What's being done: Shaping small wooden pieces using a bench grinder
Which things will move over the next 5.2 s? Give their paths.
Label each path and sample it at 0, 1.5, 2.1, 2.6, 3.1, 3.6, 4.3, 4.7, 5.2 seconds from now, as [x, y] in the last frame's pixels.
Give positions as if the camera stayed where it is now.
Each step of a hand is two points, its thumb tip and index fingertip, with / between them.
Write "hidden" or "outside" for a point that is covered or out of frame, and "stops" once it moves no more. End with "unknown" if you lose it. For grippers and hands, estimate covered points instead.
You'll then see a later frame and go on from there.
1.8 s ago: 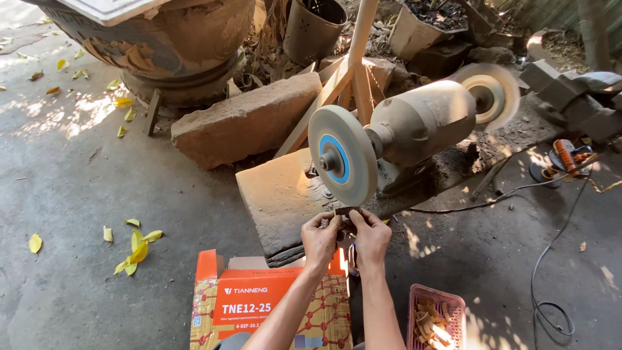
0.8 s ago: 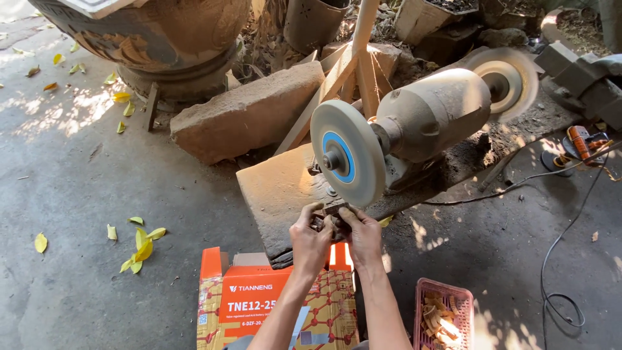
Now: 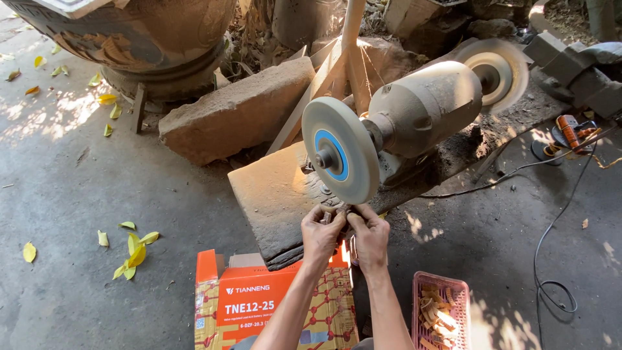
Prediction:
bunch of small curved wooden pieces: [345, 209] [329, 207] [340, 209] [342, 208] [338, 229] [341, 212] [361, 209] [332, 205] [353, 209]
left hand: [345, 213]/[340, 215] [321, 212]/[319, 208] [339, 212]/[334, 214] [341, 213]/[336, 215] [324, 210]/[326, 215] [336, 218]/[337, 217] [353, 206]/[351, 209] [330, 215]/[330, 216] [350, 210]/[345, 211]
right hand: [347, 217]/[342, 204] [335, 210]/[337, 206] [342, 217]/[340, 201] [342, 217]/[343, 205] [339, 220]/[342, 221] [351, 217]/[352, 215] [370, 204]/[372, 199] [341, 207]/[340, 206] [361, 201]/[355, 200]

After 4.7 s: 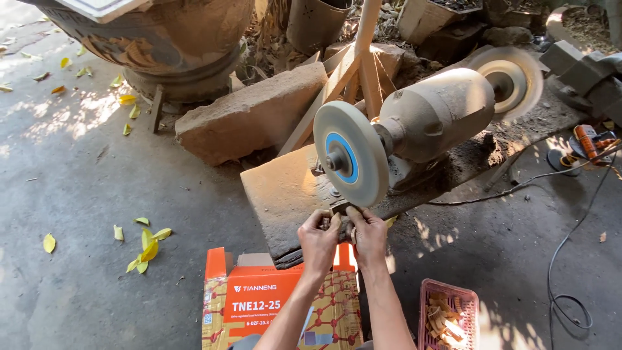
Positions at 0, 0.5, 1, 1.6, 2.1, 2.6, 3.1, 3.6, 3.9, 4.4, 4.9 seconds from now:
bunch of small curved wooden pieces: [340, 207] [362, 212] [358, 214] [344, 219] [361, 211] [337, 207] [352, 211] [353, 212] [360, 223] [342, 235] [354, 214]
left hand: [338, 217]/[338, 219] [358, 212]/[353, 214] [359, 212]/[353, 215] [349, 223]/[343, 212] [355, 213]/[352, 212] [333, 216]/[332, 213] [349, 213]/[344, 214] [350, 215]/[344, 215] [342, 213]/[342, 223] [341, 217]/[335, 230] [342, 218]/[335, 213]
right hand: [349, 210]/[349, 209] [369, 204]/[364, 203] [365, 206]/[360, 208] [348, 223]/[347, 214] [365, 213]/[369, 211] [342, 212]/[343, 212] [359, 211]/[355, 204] [360, 211]/[357, 209] [366, 214]/[361, 214] [326, 244]/[331, 239] [367, 217]/[367, 215]

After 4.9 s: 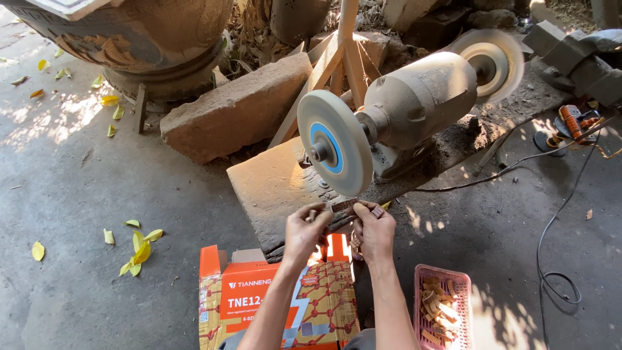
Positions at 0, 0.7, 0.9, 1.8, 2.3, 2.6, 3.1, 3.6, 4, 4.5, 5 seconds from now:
bunch of small curved wooden pieces: [344, 205] [356, 208] [337, 200] [335, 203] [337, 203] [342, 204] [339, 208] [346, 204] [336, 200] [345, 206] [342, 205]
left hand: [332, 210]/[325, 205] [352, 203]/[348, 205] [335, 205]/[333, 206] [335, 209]/[329, 211] [337, 209]/[332, 211] [343, 204]/[337, 207] [338, 215]/[334, 206] [336, 209]/[333, 211] [333, 202]/[328, 205] [341, 205]/[336, 207] [338, 205]/[333, 209]
right hand: [357, 207]/[357, 205] [365, 194]/[366, 197] [354, 198]/[354, 203] [346, 207]/[344, 204] [344, 205]/[342, 201] [350, 201]/[350, 198] [341, 216]/[341, 205] [342, 209]/[347, 205] [342, 196]/[354, 204] [348, 198]/[347, 193] [345, 204]/[343, 197]

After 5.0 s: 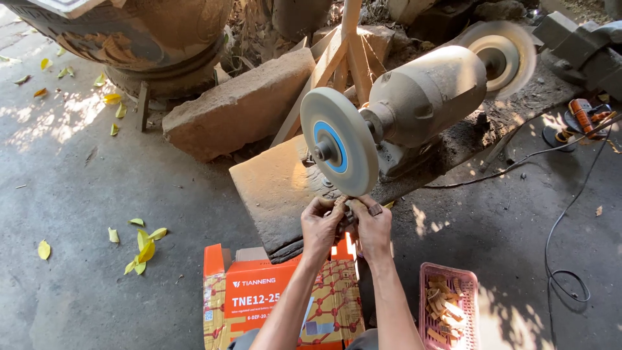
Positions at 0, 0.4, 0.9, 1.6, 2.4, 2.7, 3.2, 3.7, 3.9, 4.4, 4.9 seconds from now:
bunch of small curved wooden pieces: [346, 202] [339, 208] [330, 225] [344, 199] [331, 199] [353, 201] [346, 202] [339, 201] [340, 203] [335, 207] [357, 202]
left hand: [341, 203]/[337, 207] [337, 212]/[333, 213] [324, 203]/[326, 218] [338, 205]/[337, 207] [328, 205]/[322, 198] [348, 201]/[343, 206] [343, 203]/[337, 208] [338, 207]/[333, 210] [337, 208]/[332, 210] [336, 209]/[333, 203] [353, 201]/[350, 203]
right hand: [349, 202]/[346, 194] [342, 205]/[346, 204] [323, 232]/[327, 222] [348, 204]/[357, 199] [336, 199]/[339, 200] [355, 200]/[354, 192] [350, 203]/[348, 195] [345, 207]/[345, 197] [341, 203]/[344, 200] [336, 215]/[335, 206] [360, 193]/[364, 193]

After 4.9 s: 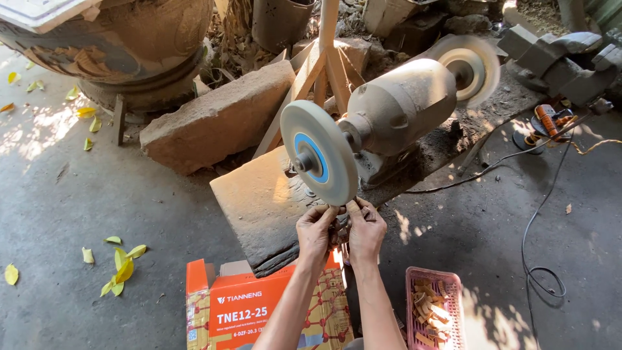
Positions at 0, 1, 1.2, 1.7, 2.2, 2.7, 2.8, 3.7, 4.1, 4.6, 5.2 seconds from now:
bunch of small curved wooden pieces: [341, 209] [324, 210] [328, 208] [333, 218] [318, 234] [330, 208] [331, 206] [319, 204] [329, 208] [324, 209] [324, 214]
left hand: [337, 208]/[335, 211] [326, 215]/[321, 216] [326, 211]/[322, 214] [322, 215]/[320, 223] [305, 209]/[319, 233] [321, 209]/[320, 214] [326, 210]/[324, 212] [318, 212]/[315, 213] [331, 212]/[324, 212] [326, 215]/[321, 217] [335, 233]/[323, 223]
right hand: [344, 200]/[347, 200] [328, 215]/[327, 208] [329, 212]/[328, 207] [335, 215]/[338, 220] [317, 235]/[320, 232] [327, 213]/[334, 206] [335, 208]/[339, 207] [323, 199]/[332, 207] [329, 212]/[334, 200] [326, 217]/[330, 205] [330, 216]/[331, 215]

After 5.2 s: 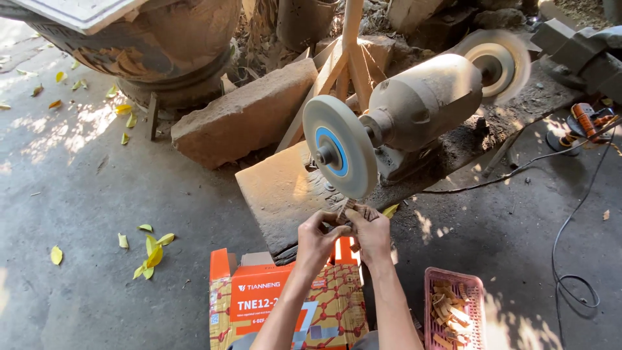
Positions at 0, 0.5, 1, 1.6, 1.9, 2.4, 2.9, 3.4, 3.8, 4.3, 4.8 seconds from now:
bunch of small curved wooden pieces: [344, 210] [343, 203] [335, 203] [348, 206] [347, 206] [347, 216] [345, 236] [350, 204] [357, 206] [359, 206] [335, 203]
left hand: [354, 229]/[342, 219] [336, 210]/[335, 208] [335, 207]/[334, 210] [349, 208]/[344, 210] [347, 207]/[341, 210] [353, 222]/[343, 221] [333, 214]/[341, 242] [346, 208]/[346, 210] [350, 203]/[349, 206] [355, 204]/[354, 207] [333, 210]/[330, 207]
right hand: [350, 212]/[351, 212] [348, 216]/[353, 209] [339, 200]/[347, 213] [348, 207]/[352, 199] [349, 207]/[350, 205] [350, 209]/[353, 214] [333, 249]/[336, 246] [353, 212]/[361, 203] [358, 197]/[364, 202] [360, 199]/[369, 199] [336, 202]/[343, 205]

